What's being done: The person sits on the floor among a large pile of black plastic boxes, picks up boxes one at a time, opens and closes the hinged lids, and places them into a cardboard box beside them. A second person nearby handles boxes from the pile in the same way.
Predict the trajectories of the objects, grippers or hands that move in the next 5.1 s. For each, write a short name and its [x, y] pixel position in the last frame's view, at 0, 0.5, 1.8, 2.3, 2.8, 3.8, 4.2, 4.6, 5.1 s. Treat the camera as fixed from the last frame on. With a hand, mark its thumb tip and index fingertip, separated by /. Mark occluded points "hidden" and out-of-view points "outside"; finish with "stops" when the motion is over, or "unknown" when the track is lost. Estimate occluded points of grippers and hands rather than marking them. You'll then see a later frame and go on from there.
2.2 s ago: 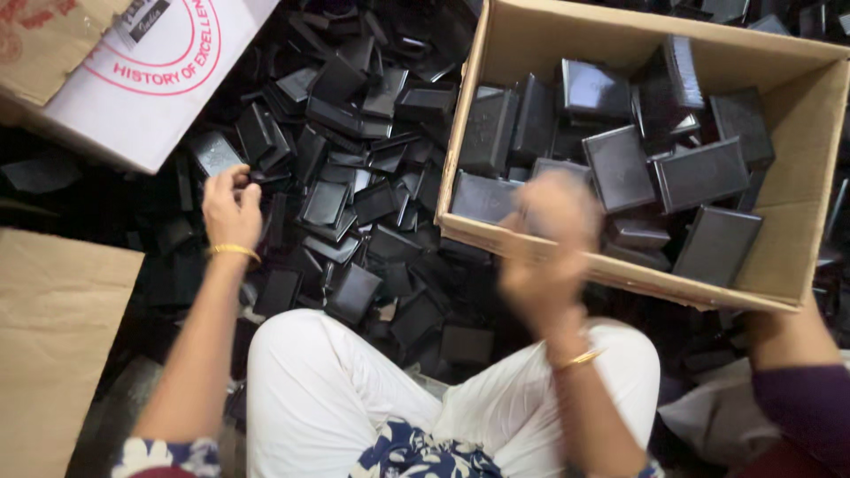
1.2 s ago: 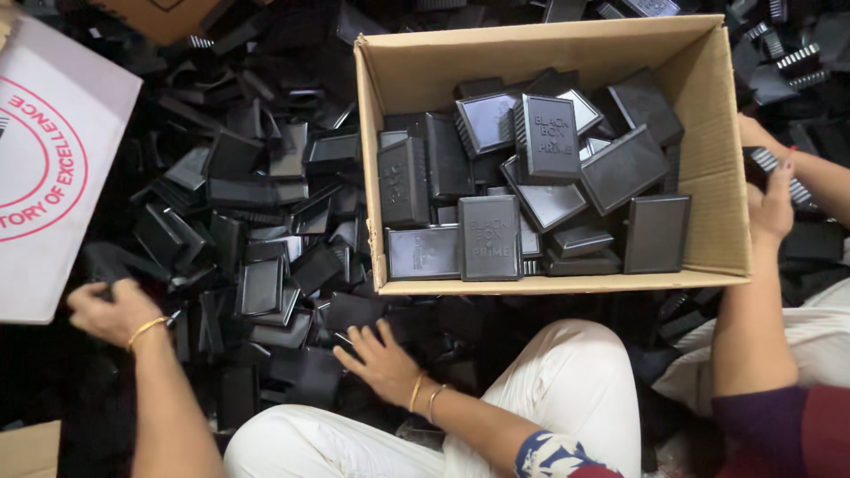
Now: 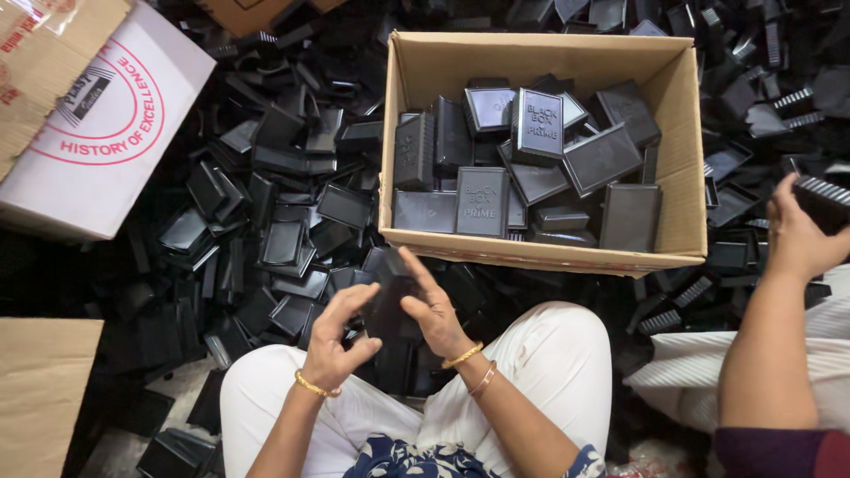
black plastic box: [388, 295] [405, 281] [527, 128] [527, 128] [527, 128] hidden hidden hidden hidden
black plastic box: hidden hidden hidden [376, 301] [389, 297] [387, 282] [406, 295] [419, 279] [399, 268]
left hand: [377, 343]/[372, 289] [396, 320]/[382, 281] [301, 254]/[269, 232] [292, 205]/[294, 171] [296, 200]/[293, 193] [400, 310]/[381, 268] [416, 328]/[400, 276] [422, 330]/[403, 275] [387, 296]/[376, 274]
right hand: [402, 300]/[405, 248] [434, 269]/[418, 245] [399, 326]/[387, 295] [407, 322]/[400, 308] [403, 324]/[398, 279] [407, 291]/[412, 241] [408, 295]/[418, 236] [438, 257]/[429, 238] [414, 270]/[411, 248]

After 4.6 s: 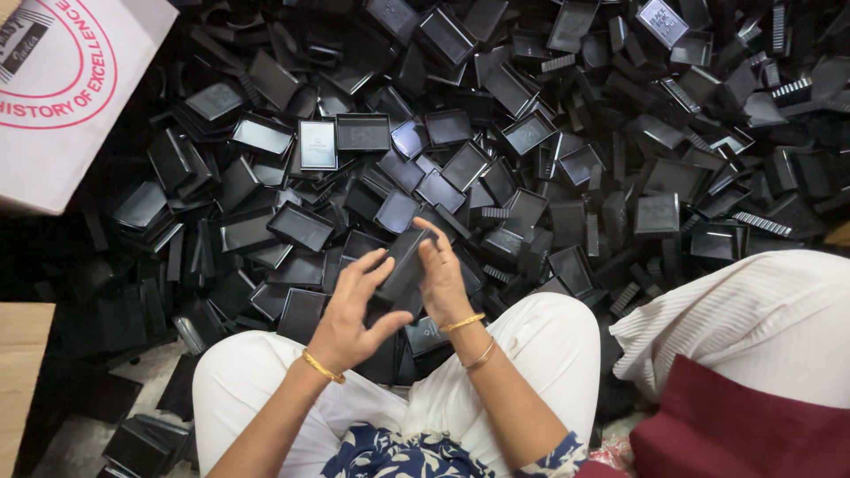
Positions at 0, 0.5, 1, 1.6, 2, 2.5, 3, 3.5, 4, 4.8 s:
black plastic box: [405, 266] [384, 253] [388, 253] hidden hidden hidden hidden hidden hidden hidden
black plastic box: [301, 226] [301, 226] [301, 226] [301, 226] [296, 220] [366, 215] [397, 243] [394, 226] [401, 226] [381, 239]
left hand: [407, 319]/[388, 263] [370, 283]/[359, 259] [363, 280]/[353, 247] [358, 266]/[355, 247] [334, 241]/[347, 201] [368, 253]/[343, 216] [397, 288]/[381, 222] [391, 283]/[375, 223] [399, 278]/[385, 227] [364, 246]/[350, 235]
right hand: [425, 243]/[416, 221] [400, 255]/[396, 231] [408, 253]/[410, 236] [430, 236]/[449, 216] [413, 248]/[433, 235] [395, 241]/[403, 184] [412, 256]/[407, 193] [404, 262]/[406, 192] [427, 222]/[413, 191] [396, 236]/[390, 218]

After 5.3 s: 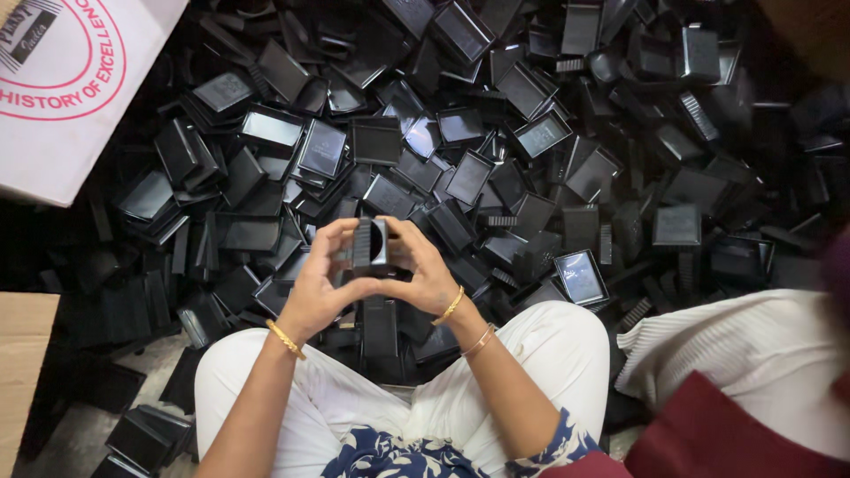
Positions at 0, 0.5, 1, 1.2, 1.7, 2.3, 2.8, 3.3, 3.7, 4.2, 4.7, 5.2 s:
black plastic box: [371, 247] [368, 258] [382, 237] [371, 248] [360, 272] [361, 268] [355, 257] [377, 250] [361, 267] [258, 255] [341, 310] [373, 312]
left hand: [378, 287]/[357, 224] [381, 286]/[362, 236] [376, 279]/[356, 246] [365, 285]/[349, 268] [361, 273]/[344, 270] [363, 300]/[338, 250] [351, 282]/[335, 238] [381, 284]/[363, 237] [364, 292]/[351, 261] [264, 271]/[249, 264] [326, 297]/[329, 281] [330, 244]/[324, 234]
right hand: [370, 288]/[377, 217] [376, 302]/[372, 228] [402, 240]/[399, 205] [391, 254]/[388, 219] [359, 301]/[363, 232] [365, 315]/[358, 238] [364, 306]/[359, 233] [391, 268]/[386, 214] [388, 264]/[385, 233] [371, 352]/[380, 303] [369, 267]/[366, 258] [377, 320]/[380, 269]

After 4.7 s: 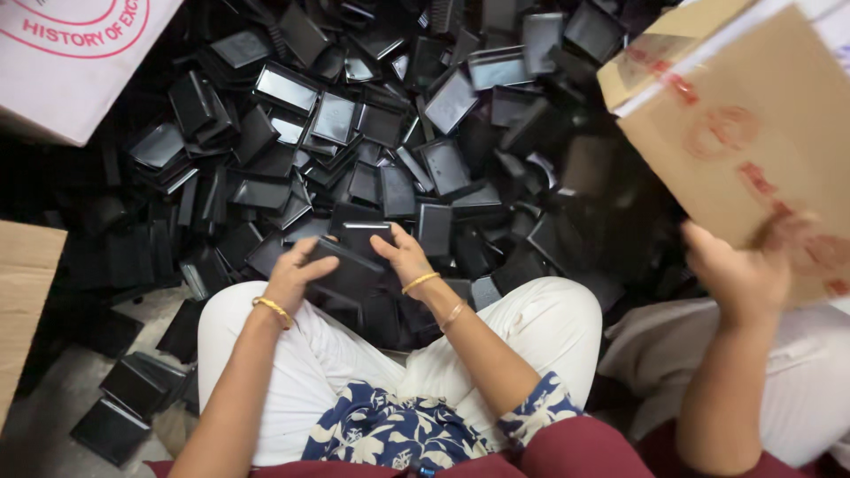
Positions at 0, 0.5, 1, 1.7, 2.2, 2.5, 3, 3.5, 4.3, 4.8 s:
black plastic box: [343, 275] [375, 278] [421, 242] [367, 427] [379, 430] [401, 373] hidden hidden hidden hidden
black plastic box: hidden hidden hidden [274, 188] [275, 195] [276, 197] [379, 246] [382, 250] [392, 255] [380, 261]
left hand: [329, 261]/[332, 247] [335, 211]/[329, 203] [349, 224]/[338, 211] [198, 215]/[246, 175] [213, 216]/[237, 175] [232, 203]/[272, 185] [367, 266]/[367, 226] [375, 291]/[376, 249] [386, 295]/[392, 251] [363, 277]/[349, 252]
right hand: [372, 237]/[369, 229] [378, 285]/[384, 239] [433, 239]/[424, 236] [356, 437]/[332, 410] [373, 422]/[368, 397] [386, 268]/[403, 233] [403, 252]/[410, 216] [405, 272]/[422, 225] [413, 286]/[426, 236] [402, 262]/[402, 228]

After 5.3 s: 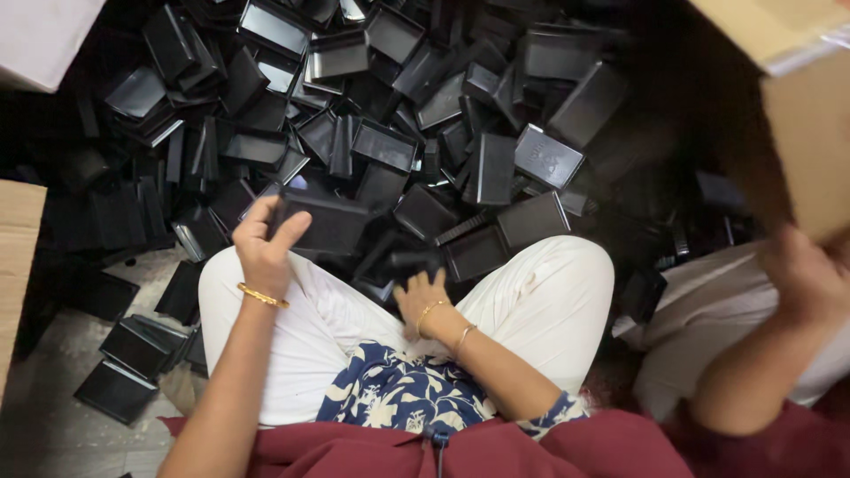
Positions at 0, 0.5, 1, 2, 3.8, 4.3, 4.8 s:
black plastic box: [323, 224] [308, 218] [313, 228] [266, 234] hidden hidden hidden
black plastic box: hidden hidden [410, 263] [276, 181] hidden [439, 175] hidden
black plastic box: hidden hidden hidden hidden [373, 259] [439, 217] [492, 178]
left hand: [303, 215]/[293, 206] [290, 212]/[281, 204] [295, 224]/[286, 209] [227, 214]/[230, 180] unknown
right hand: [410, 331]/[399, 283] [413, 300]/[412, 283] [408, 294]/[407, 278] [405, 333]/[393, 313] [382, 264]/[383, 241] [446, 219]/[467, 202] [511, 208]/[534, 157]

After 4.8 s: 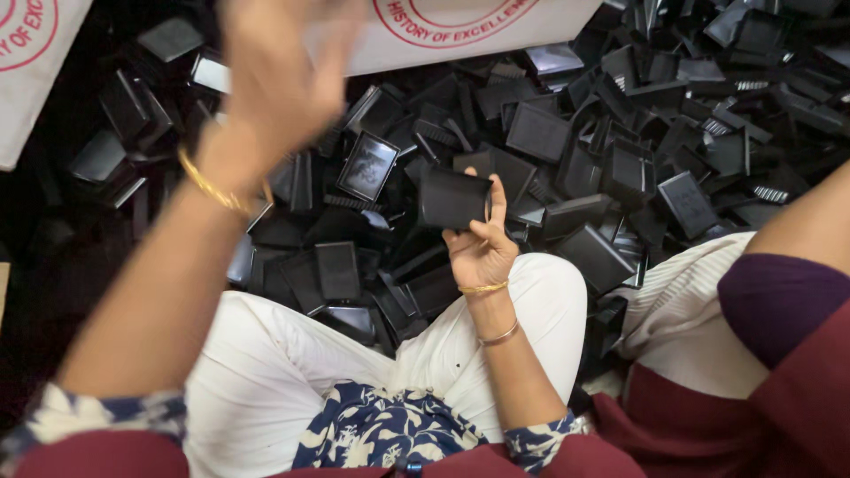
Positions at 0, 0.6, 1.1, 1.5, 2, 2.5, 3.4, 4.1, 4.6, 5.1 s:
black plastic box: [454, 199] [420, 221] [384, 227] [393, 242] [381, 238] hidden hidden hidden hidden hidden
black plastic box half: hidden [339, 193] [372, 225] hidden hidden hidden hidden hidden hidden hidden
black plastic box: hidden hidden hidden hidden hidden hidden [336, 238] [350, 222] [235, 12] hidden
left hand: [343, 29]/[331, 2] [305, 189]/[319, 186] [383, 259]/[368, 216] [387, 296]/[383, 242] [353, 256]/[348, 226] outside [343, 260]/[323, 241] [328, 244]/[315, 211] [258, 13]/[247, 11] [319, 223]/[329, 165]
right hand: [475, 227]/[494, 173] [455, 228]/[448, 188] [417, 244]/[405, 199] [421, 251]/[425, 187] [395, 246]/[397, 223] [366, 270]/[370, 240] [356, 251]/[352, 208] [373, 218]/[372, 199] [387, 292]/[372, 262] [370, 235]/[379, 188]

